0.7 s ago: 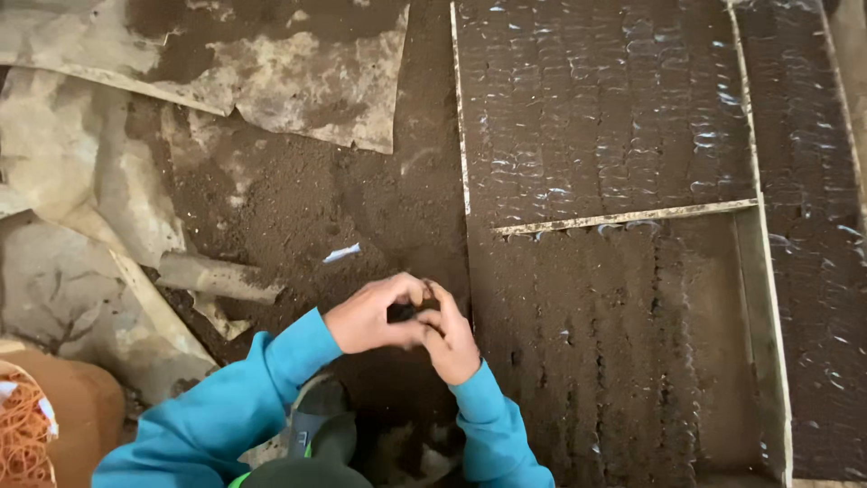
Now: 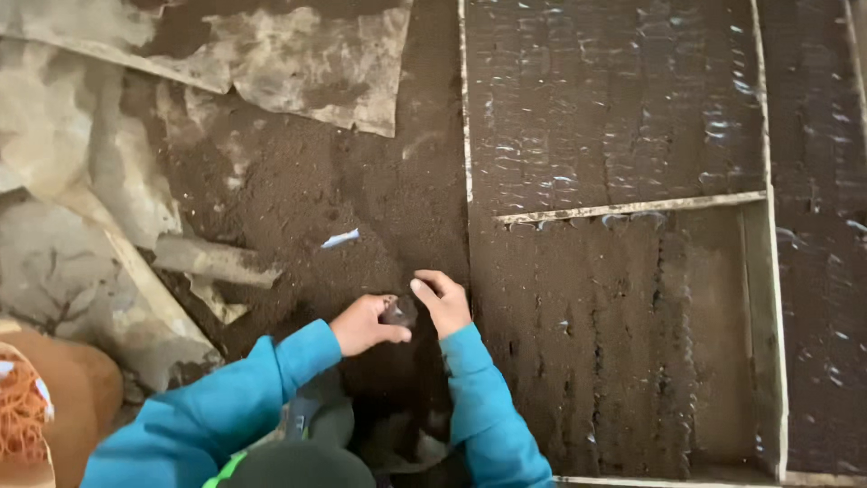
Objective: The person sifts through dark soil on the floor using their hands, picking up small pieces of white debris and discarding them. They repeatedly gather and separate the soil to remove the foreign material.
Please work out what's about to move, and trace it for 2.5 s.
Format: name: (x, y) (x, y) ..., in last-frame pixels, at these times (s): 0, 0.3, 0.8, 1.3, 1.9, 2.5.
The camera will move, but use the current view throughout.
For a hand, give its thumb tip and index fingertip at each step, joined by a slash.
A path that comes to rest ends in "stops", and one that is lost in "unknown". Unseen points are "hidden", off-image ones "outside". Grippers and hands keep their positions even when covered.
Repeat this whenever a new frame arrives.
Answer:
small soil-filled plastic bag: (398, 313) (408, 322) (704, 218) hidden hidden hidden
small bluish-white plastic bag: (340, 239) (340, 239) (366, 249) (368, 237) (362, 238) (404, 328)
small bluish-white plastic bag: hidden hidden hidden hidden (372, 265) (349, 247)
left hand: (407, 338)/(407, 330) (425, 331)/(400, 327) (343, 261)/(353, 248) (346, 247)/(345, 244) (355, 265)/(353, 258) (396, 329)/(389, 323)
right hand: (412, 283)/(416, 275) (407, 328)/(412, 294) (700, 224)/(703, 202) (667, 238)/(668, 217) (399, 196)/(395, 191) (429, 302)/(419, 312)

